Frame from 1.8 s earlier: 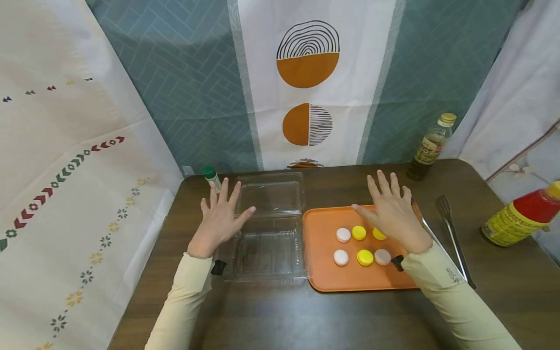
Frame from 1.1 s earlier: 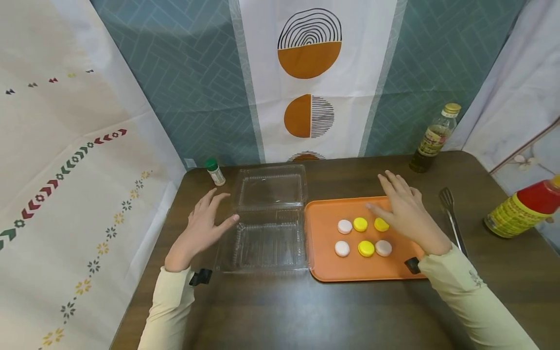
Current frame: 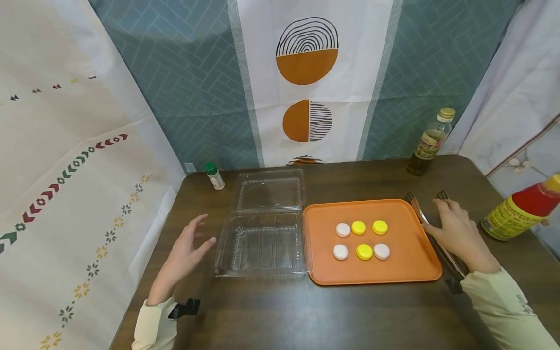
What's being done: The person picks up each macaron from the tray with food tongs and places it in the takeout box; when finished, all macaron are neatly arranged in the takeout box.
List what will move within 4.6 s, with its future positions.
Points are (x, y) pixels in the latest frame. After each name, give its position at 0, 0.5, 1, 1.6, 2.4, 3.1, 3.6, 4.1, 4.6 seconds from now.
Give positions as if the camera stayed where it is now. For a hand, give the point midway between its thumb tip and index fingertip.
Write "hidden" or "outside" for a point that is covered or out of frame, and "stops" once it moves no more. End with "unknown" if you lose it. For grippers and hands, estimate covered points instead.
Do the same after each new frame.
metal food tongs: (444, 238) (444, 238) (444, 234) (456, 224) (449, 231) (427, 240) (424, 242) (423, 240) (411, 230)
yellow macaron: (380, 227) (380, 227) (380, 227) (380, 227) (380, 227) (380, 227) (380, 227) (379, 225) (369, 216)
left hand: (207, 227) (213, 239) (213, 245) (216, 245) (219, 245) (219, 247) stops
right hand: (427, 212) (437, 221) (445, 221) (457, 222) (442, 232) (419, 241) (417, 244) (416, 243) (405, 233)

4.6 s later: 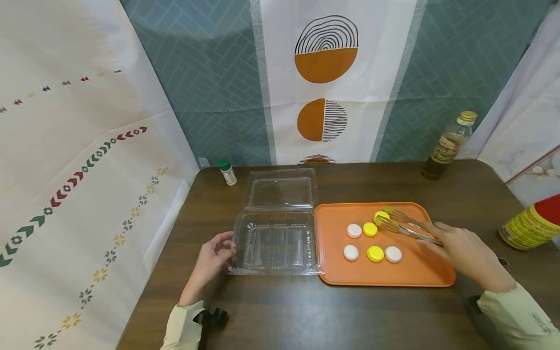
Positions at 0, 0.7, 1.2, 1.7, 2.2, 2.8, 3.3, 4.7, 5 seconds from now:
metal food tongs: (427, 233) (403, 222) (389, 215) (368, 213) (347, 209) (313, 215) (299, 223) (318, 217) (332, 218)
yellow macaron: (382, 218) (356, 209) (341, 203) (322, 204) (301, 205) (270, 217) (260, 230) stops
right hand: (419, 237) (393, 224) (377, 218) (358, 215) (334, 213) (304, 220) (290, 229) (307, 221) (319, 221)

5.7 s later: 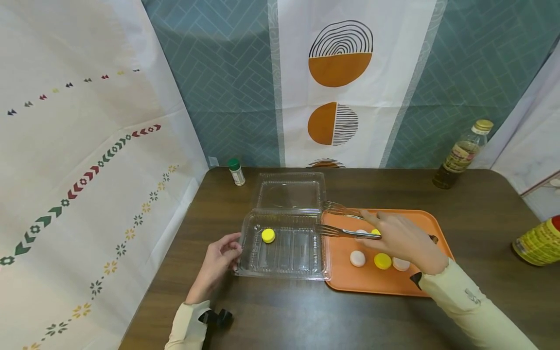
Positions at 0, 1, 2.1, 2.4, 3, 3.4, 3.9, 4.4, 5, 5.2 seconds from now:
metal food tongs: (371, 226) (419, 242) (423, 249) (422, 244) (408, 229) (392, 224) (367, 220) (344, 222) (328, 229) (325, 231)
yellow macaron: (375, 233) (375, 233) (378, 235) (375, 229) (359, 214) (343, 211) (319, 209) (297, 217) (287, 231) (286, 234)
right hand: (358, 228) (401, 241) (409, 251) (408, 245) (390, 230) (374, 225) (353, 221) (329, 225) (320, 240) (318, 242)

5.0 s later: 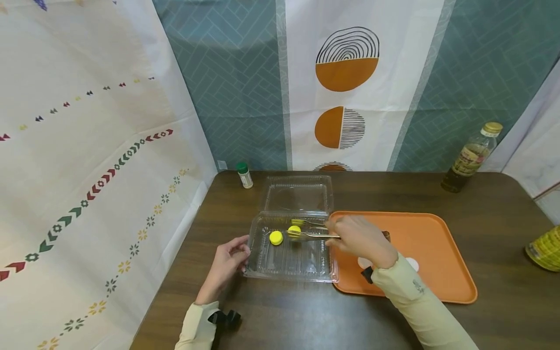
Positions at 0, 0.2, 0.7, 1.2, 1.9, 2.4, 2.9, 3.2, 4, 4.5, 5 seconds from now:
metal food tongs: (335, 231) (333, 234) (329, 234) (331, 234) (351, 228) (371, 228) (395, 234) (410, 243) (417, 249) (413, 240) (402, 230)
pale pink macaron: (368, 239) (368, 239) (368, 239) (368, 239) (368, 239) (368, 239) (368, 239) (368, 239) (368, 238) (364, 229) (352, 219)
right hand: (327, 242) (325, 244) (322, 244) (321, 240) (341, 234) (359, 231) (379, 235) (392, 243) (404, 255) (398, 246) (386, 233)

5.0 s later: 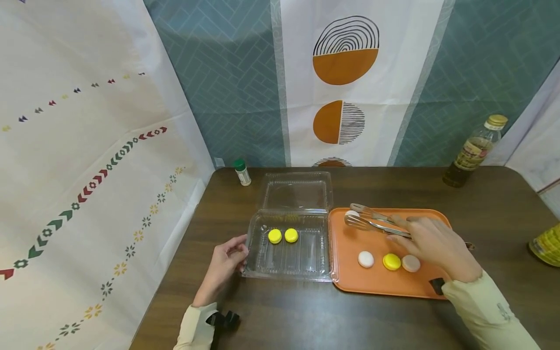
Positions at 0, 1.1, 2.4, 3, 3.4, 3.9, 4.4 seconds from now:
metal food tongs: (403, 228) (359, 226) (343, 227) (358, 230) (374, 237) (398, 242) (425, 248)
pale pink macaron: (352, 217) (312, 225) (308, 238) stops
right hand: (386, 231) (343, 229) (337, 234) (341, 235) (363, 242) (384, 244) (409, 249)

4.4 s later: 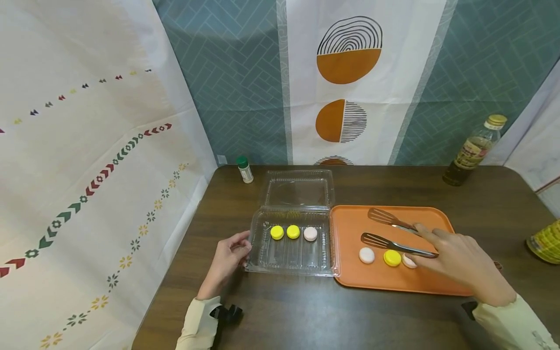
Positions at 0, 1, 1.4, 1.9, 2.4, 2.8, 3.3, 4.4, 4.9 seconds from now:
metal food tongs: (425, 244) (463, 265) (471, 271) (473, 273) (467, 260) (450, 242) (422, 227) (359, 216) (340, 220)
pale pink macaron: (410, 261) (410, 261) (410, 261) (411, 258) (406, 244) (392, 229) (365, 220) (308, 215) (292, 221)
right hand: (409, 245) (443, 266) (452, 275) (454, 277) (449, 263) (434, 247) (405, 232) (343, 221) (327, 226)

